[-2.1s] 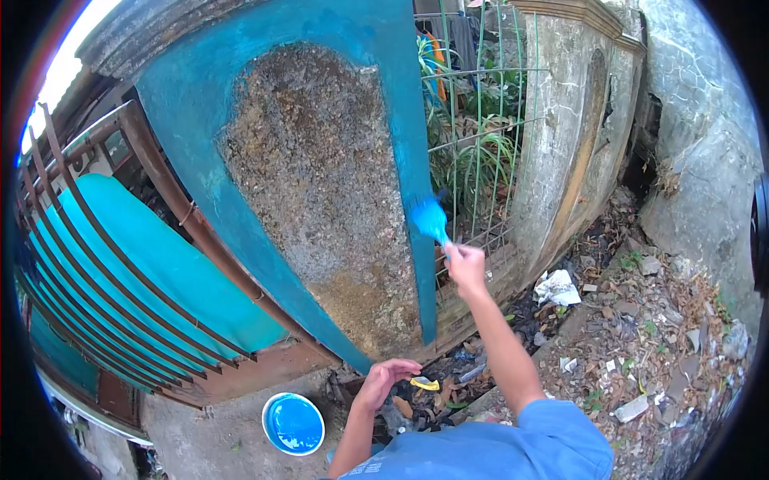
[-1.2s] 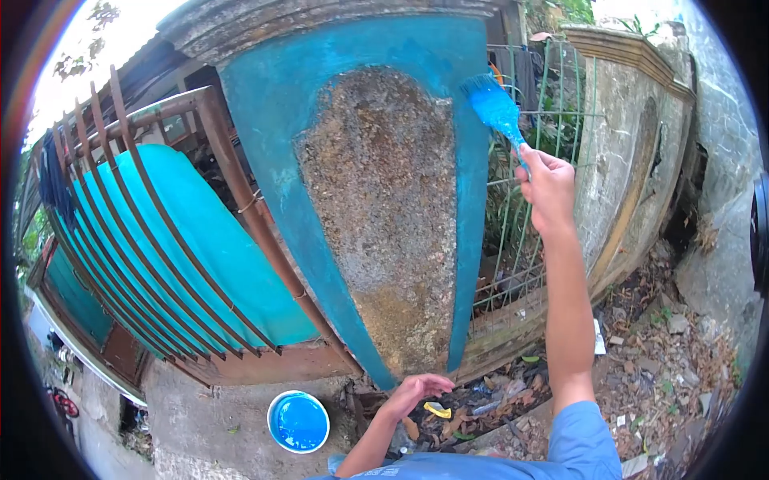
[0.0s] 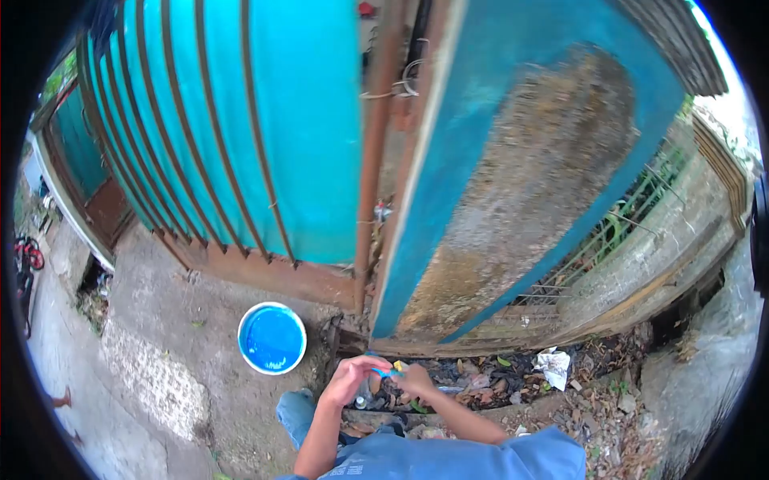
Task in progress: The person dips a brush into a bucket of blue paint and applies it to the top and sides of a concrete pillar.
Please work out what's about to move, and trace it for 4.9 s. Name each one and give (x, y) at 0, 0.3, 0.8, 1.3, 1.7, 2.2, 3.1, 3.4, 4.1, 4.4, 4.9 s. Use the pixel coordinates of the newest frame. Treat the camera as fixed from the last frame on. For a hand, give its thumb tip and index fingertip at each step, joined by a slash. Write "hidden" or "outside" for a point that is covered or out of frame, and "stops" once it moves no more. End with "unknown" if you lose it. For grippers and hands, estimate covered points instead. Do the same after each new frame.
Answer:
blue paintbrush: (383, 373) (306, 350) (269, 350) (264, 346) (259, 341) (260, 352) (276, 347) (275, 347) (277, 348) (276, 346) (270, 328)
left hand: (353, 367)/(386, 367) (221, 359)/(251, 356) (212, 359)/(229, 363) (222, 355)/(239, 360) (204, 348)/(221, 352) (212, 370)/(222, 374) (220, 372)/(232, 378) (220, 370)/(232, 377) (223, 372)/(236, 380) (221, 368)/(235, 377) (196, 335)/(212, 342)
right hand: (392, 377)/(401, 382) (313, 356)/(323, 355) (271, 350)/(277, 350) (268, 349)/(272, 348) (262, 341)/(267, 341) (261, 358)/(262, 354) (288, 349)/(283, 353) (286, 350)/(279, 353) (288, 352)/(282, 355) (288, 350)/(281, 353) (285, 338)/(277, 341)

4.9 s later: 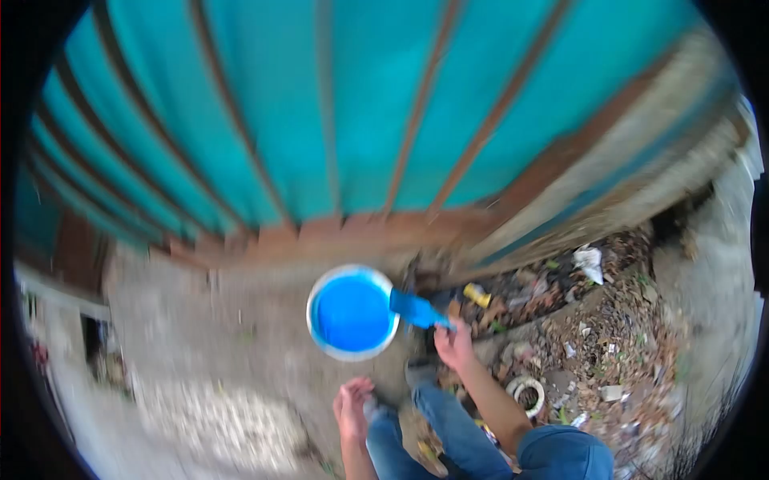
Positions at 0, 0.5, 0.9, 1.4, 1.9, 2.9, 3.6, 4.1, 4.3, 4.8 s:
blue paintbrush: (422, 313) (754, 209) hidden hidden hidden hidden hidden hidden hidden hidden

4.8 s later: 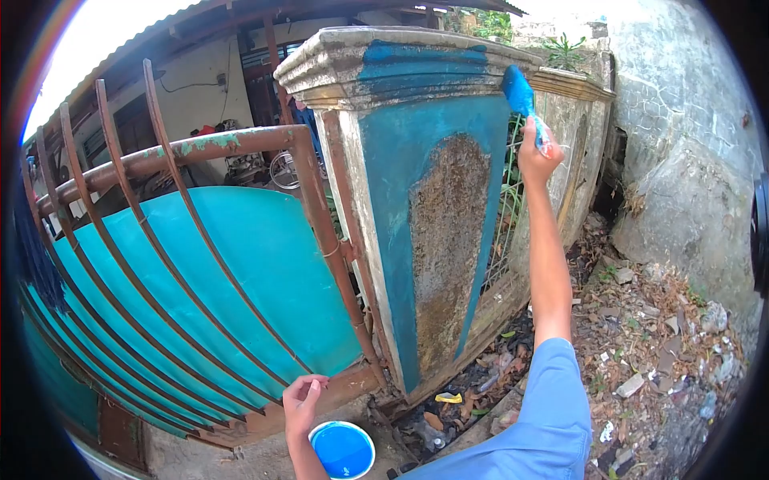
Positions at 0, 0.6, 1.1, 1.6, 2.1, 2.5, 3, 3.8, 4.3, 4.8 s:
blue paintbrush: (525, 102) (403, 107) (534, 96) (439, 99) (492, 87) (485, 95) (309, 339) (325, 472) (340, 465) (340, 450)
left hand: (318, 380)/(325, 379) (327, 379)/(334, 379) (324, 378)/(329, 378) (327, 381)/(333, 380) (315, 387)/(323, 387) (294, 404)/(303, 403) (218, 460)/(230, 457) outside outside outside
right hand: (527, 118)/(530, 115) (432, 141)/(433, 130) (535, 106)/(537, 106) (450, 124)/(453, 119) (501, 109)/(505, 103) (489, 105)/(488, 108) (331, 361)/(330, 362) (325, 473)/(331, 471) (341, 467)/(345, 467) (351, 443)/(351, 448)

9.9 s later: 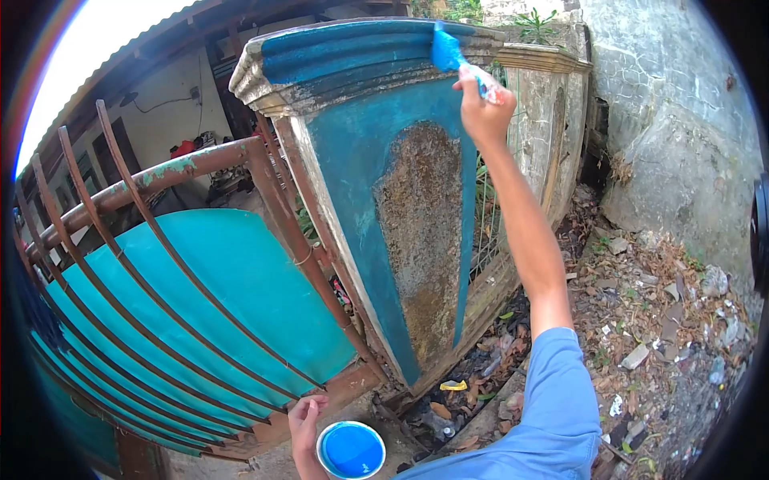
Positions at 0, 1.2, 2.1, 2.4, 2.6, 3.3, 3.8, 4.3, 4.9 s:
blue paintbrush: (455, 59) (374, 113) (426, 111) (324, 154) (317, 163) (383, 138) (342, 168) (442, 243) (421, 424)
left hand: (312, 399)/(322, 400) (300, 415)/(307, 414) (300, 407)/(310, 405) (301, 409)/(311, 407) (305, 409)/(313, 408) (300, 414)/(310, 412) (310, 413)/(318, 412) (317, 417)/(325, 415) (319, 411)/(328, 408)
right hand: (464, 72)/(460, 74) (380, 139)/(384, 124) (435, 132)/(438, 124) (340, 183)/(343, 165) (339, 191)/(342, 172) (390, 162)/(396, 149) (370, 192)/(369, 177) (474, 250)/(465, 247) (417, 437)/(419, 433)

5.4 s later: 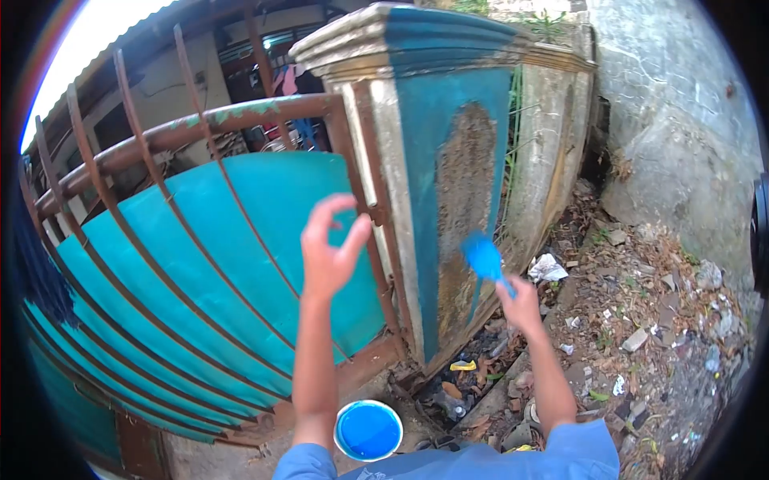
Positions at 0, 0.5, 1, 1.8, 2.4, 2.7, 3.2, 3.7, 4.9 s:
blue paintbrush: (490, 266) (459, 82) (436, 84) (452, 48) (461, 40) (446, 34) (460, 36) stops
left hand: (364, 221)/(353, 204) (340, 31)/(334, 9) (348, 33)/(349, 12) (348, 28)/(347, 12) stops
right hand: (500, 285)/(502, 282) (468, 109)/(478, 109) (454, 111)/(460, 96) (468, 77)/(471, 65) (479, 66)/(480, 57) (472, 64)/(472, 49) (487, 72)/(487, 56) (483, 72)/(486, 61) (479, 65)/(482, 57)

